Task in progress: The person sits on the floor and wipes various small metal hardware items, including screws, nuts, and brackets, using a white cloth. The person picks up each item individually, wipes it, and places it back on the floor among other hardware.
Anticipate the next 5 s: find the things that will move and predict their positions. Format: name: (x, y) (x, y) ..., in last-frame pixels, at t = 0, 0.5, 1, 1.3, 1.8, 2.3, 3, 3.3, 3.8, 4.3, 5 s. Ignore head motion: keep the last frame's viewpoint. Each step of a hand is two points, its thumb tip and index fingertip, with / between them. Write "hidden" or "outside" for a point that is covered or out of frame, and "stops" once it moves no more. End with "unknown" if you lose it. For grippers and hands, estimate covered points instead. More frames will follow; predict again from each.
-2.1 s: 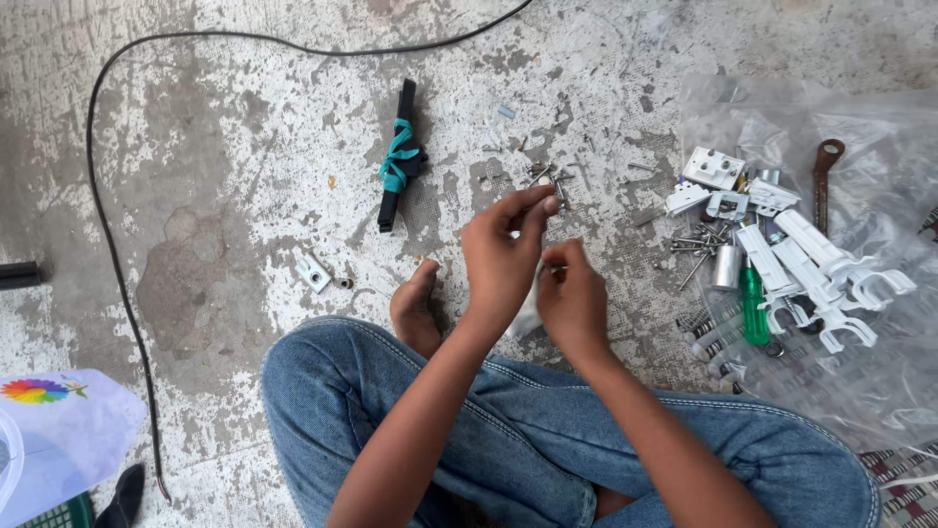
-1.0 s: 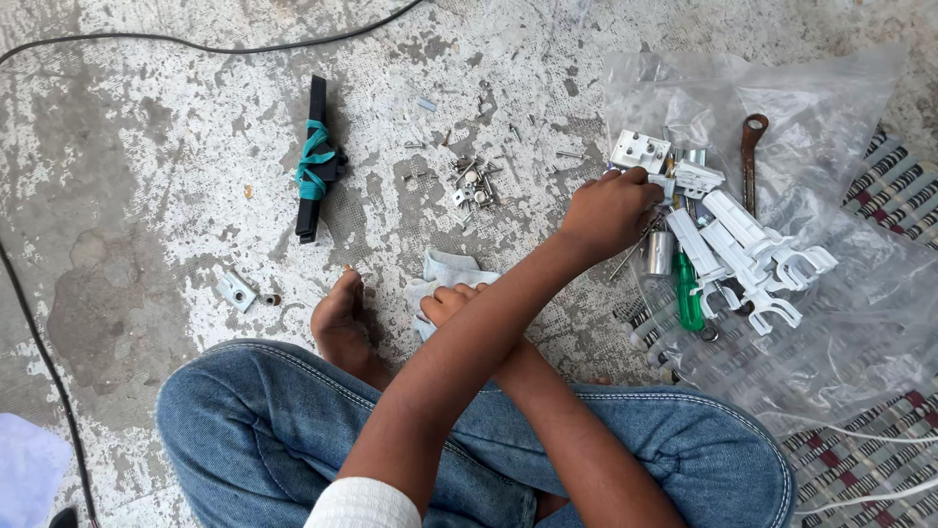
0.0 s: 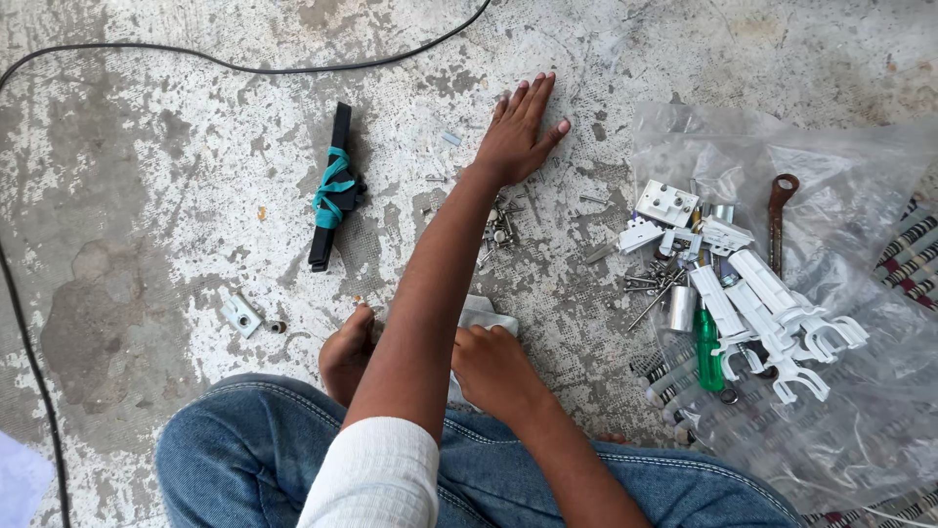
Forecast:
white cloth: (484, 320) (460, 336) (474, 357) (476, 346) (470, 339) (456, 339) (469, 343) (471, 317) (495, 333) (500, 348) (512, 368)
long silver screw: (592, 199) (592, 199) (563, 199) (546, 199) (518, 199) (450, 272) (466, 311) hidden hidden hidden hidden
left hand: (561, 123)/(548, 79) (554, 189)/(557, 165) (625, 222)/(638, 189) (563, 225)/(575, 220) (536, 212)/(535, 200) (438, 284)/(436, 262) (451, 314)/(455, 305) (479, 336)/(478, 313) (500, 346)/(500, 330) (497, 331)/(508, 322) (503, 332)/(498, 368)
right hand: (461, 363)/(457, 363) (457, 363)/(444, 356) (471, 359)/(465, 362) (471, 357)/(454, 353) (463, 366)/(452, 361) (505, 311)/(502, 291) (501, 321)/(505, 286) (513, 344)/(505, 302) (519, 365)/(517, 322) (524, 347)/(513, 324) (511, 346)/(527, 330)

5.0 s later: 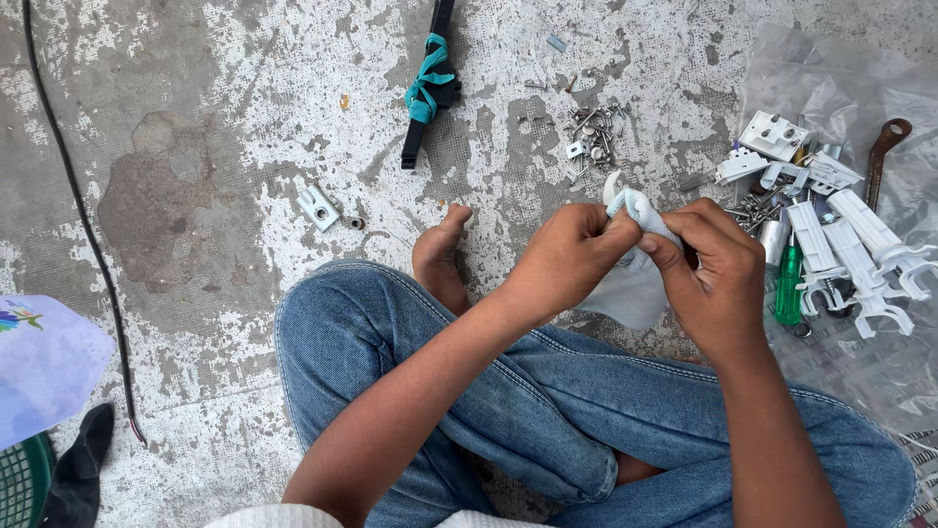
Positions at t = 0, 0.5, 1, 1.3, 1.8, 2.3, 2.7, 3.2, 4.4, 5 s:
white cloth: (633, 264) (648, 179) (610, 183) (602, 199) (669, 198) (609, 191) (626, 222) (559, 282) (574, 219) (576, 227)
long silver screw: hidden (648, 202) (646, 193) (656, 204) (675, 222) (651, 221) (635, 220) (693, 173) hidden hidden
left hand: (635, 225)/(619, 262) (642, 220)/(618, 216) (616, 242)/(625, 204) (625, 257)/(637, 219) (646, 207)/(647, 246) (651, 238)/(623, 234) (633, 211)/(621, 216) (673, 189)/(670, 173) (753, 183)/(754, 174) (590, 76)/(620, 44)
right hand: (640, 241)/(653, 228) (704, 231)/(694, 196) (669, 218)/(656, 193) (667, 219)/(650, 200) (739, 208)/(715, 196) (631, 246)/(635, 217) (641, 227)/(640, 209) (575, 236)/(582, 227) (541, 267)/(545, 254) (558, 262)/(543, 254)

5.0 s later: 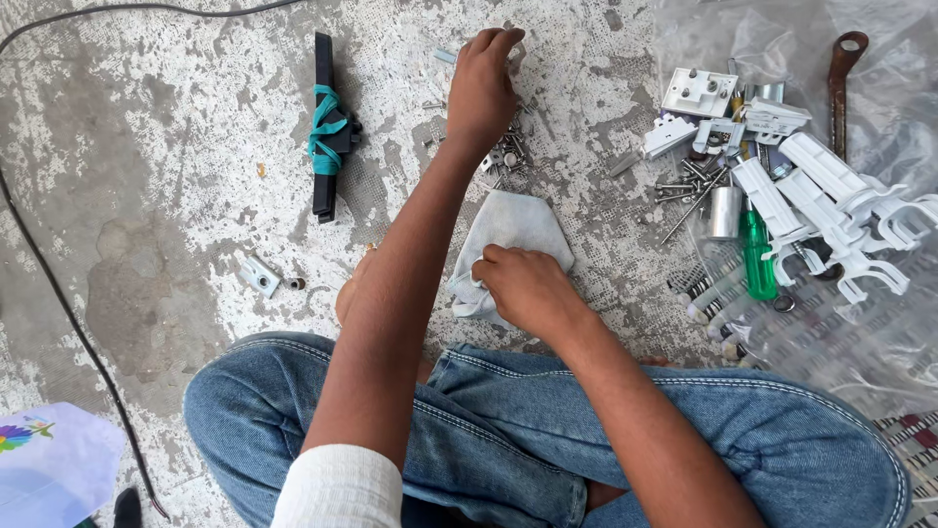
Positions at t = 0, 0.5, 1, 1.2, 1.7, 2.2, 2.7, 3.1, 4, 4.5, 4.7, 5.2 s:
white cloth: (510, 242) (504, 245) (508, 236) (497, 258) (472, 253) (467, 260) (474, 256) (479, 249) (476, 256) (480, 269) (480, 270) (501, 264)
small metal screw: (509, 26) (494, 102) (468, 232) hidden hidden hidden hidden hidden hidden hidden hidden hidden
left hand: (501, 72)/(519, 31) (505, 54)/(511, 48) (464, 237)/(461, 225) (473, 246)/(473, 228) (461, 246)/(463, 226) (455, 243)/(459, 219) (465, 250)/(464, 228) (464, 243)/(464, 214) (625, 273)/(631, 232) (715, 174)/(728, 162) (718, 176)/(731, 158) (491, 50)/(493, 39)
right hand: (497, 283)/(481, 278) (488, 264)/(481, 257) (540, 202)/(529, 189) (521, 226)/(509, 212) (481, 247)/(473, 231) (475, 245)/(474, 236) (478, 246)/(476, 243) (477, 255)/(474, 236) (429, 319)/(421, 304) (407, 385)/(372, 348) (408, 380)/(376, 351) (430, 338)/(428, 328)

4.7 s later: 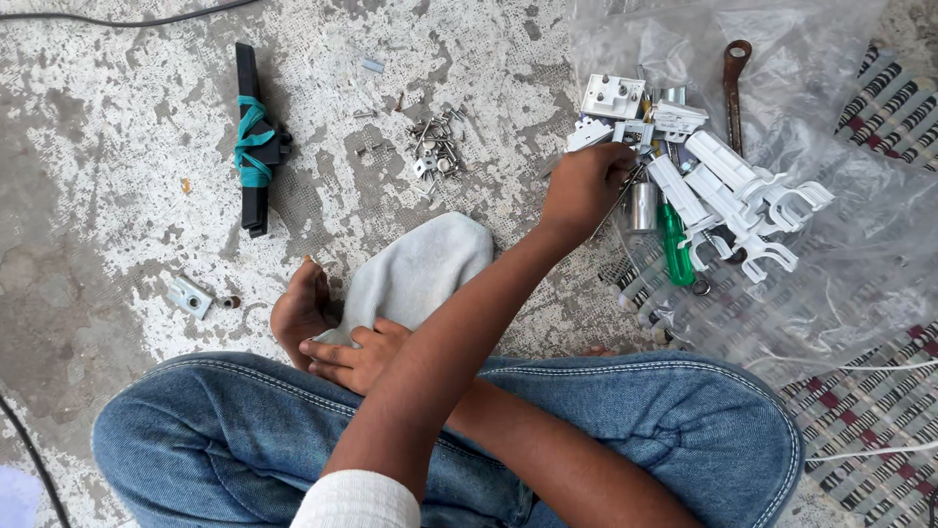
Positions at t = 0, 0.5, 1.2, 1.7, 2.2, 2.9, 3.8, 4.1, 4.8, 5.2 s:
white cloth: (415, 276) (433, 267) (429, 269) (395, 267) (415, 243) (384, 280) (412, 281) (413, 290) (421, 280) (430, 280)
short silver bolt: hidden hidden hidden (398, 176) (385, 209) (367, 257) (369, 237) hidden hidden hidden
left hand: (624, 171)/(634, 154) (403, 61)/(405, 51) (419, 99)/(419, 94) (387, 193)/(393, 172) (380, 268)/(396, 246) (378, 254)/(384, 203) (387, 255)/(370, 208) (368, 270)/(342, 237) (360, 248)/(333, 212) (384, 264)/(376, 239)
right hand: (346, 391)/(312, 364) (366, 346)/(364, 336) (388, 337)/(380, 330) (389, 255)/(417, 275) (413, 240)/(456, 259) (389, 268)/(374, 250) (426, 224)/(413, 222) (427, 234)/(411, 215) (437, 217)/(418, 203) (451, 217)/(428, 213)

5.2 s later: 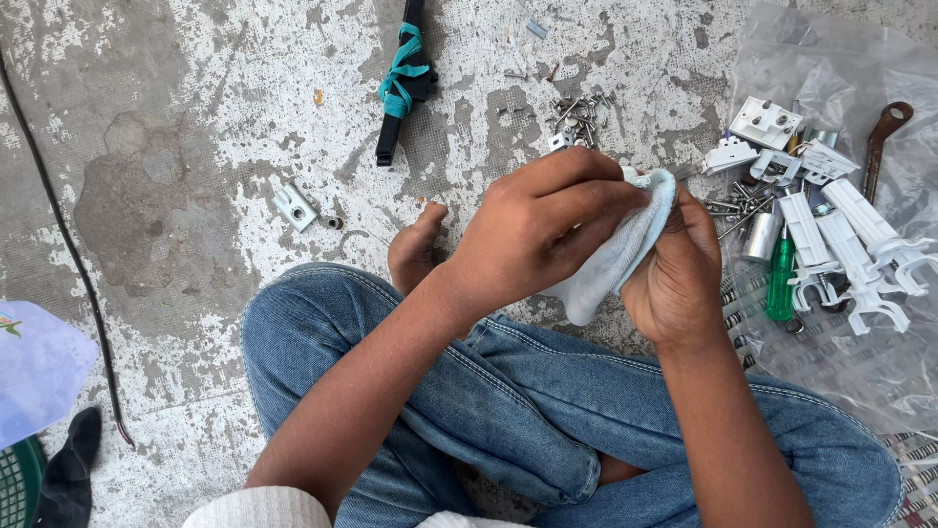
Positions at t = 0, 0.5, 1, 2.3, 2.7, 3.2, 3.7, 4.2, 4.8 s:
white cloth: (619, 249) (607, 258) (611, 276) (569, 259) (592, 269) (554, 309) (549, 299) (539, 308) (562, 271)
short silver bolt: hidden (642, 198) (704, 226) hidden hidden hidden hidden hidden hidden
small white slotted bracket: hidden hidden hidden hidden hidden (571, 153) (565, 174) (514, 201) (566, 189)
left hand: (628, 220)/(644, 194) (629, 219)/(641, 188) (694, 233)/(712, 213) (734, 221)/(752, 209) (629, 194)/(653, 179) (565, 181)/(573, 121) (558, 188)/(577, 135) (504, 184)/(514, 145) (566, 191)/(566, 184)
right hand: (669, 196)/(640, 186) (655, 195)/(638, 190) (528, 248)/(535, 231) (500, 269)/(501, 253) (525, 251)/(529, 239) (513, 292)/(521, 291) (507, 289)/(516, 289) (522, 332)/(525, 330) (598, 191)/(602, 179)

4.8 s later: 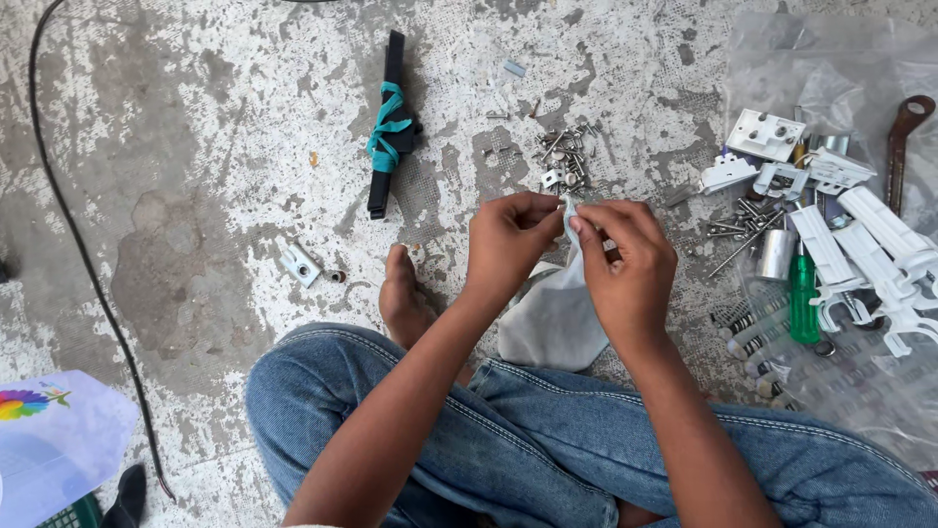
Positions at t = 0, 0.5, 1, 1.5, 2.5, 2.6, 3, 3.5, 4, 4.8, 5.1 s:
white cloth: (554, 305) (569, 294) (568, 292) (602, 276) (600, 279) (614, 274) (608, 285) (615, 275) (632, 263) (633, 240) (634, 238)
small white slotted bracket: (553, 218) (602, 204) (595, 187) (609, 183) (626, 179) (626, 181) (665, 202) (644, 190) (632, 190) (638, 189) (649, 195)
left hand: (557, 214)/(558, 205) (592, 224)/(592, 192) (592, 211)/(602, 187) (602, 207)/(604, 175) (606, 207)/(616, 170) (608, 205)/(621, 167) (642, 223)/(658, 178) (643, 213)/(639, 160) (639, 209)/(634, 188) (624, 198)/(643, 167) (627, 204)/(647, 180)
right hand: (585, 218)/(589, 206) (615, 220)/(605, 194) (597, 224)/(593, 182) (649, 211)/(641, 178) (648, 238)/(637, 199) (649, 236)/(656, 186) (676, 216)/(689, 182) (666, 217)/(648, 188) (690, 214)/(689, 194) (674, 210)/(689, 175) (679, 195)/(669, 161)

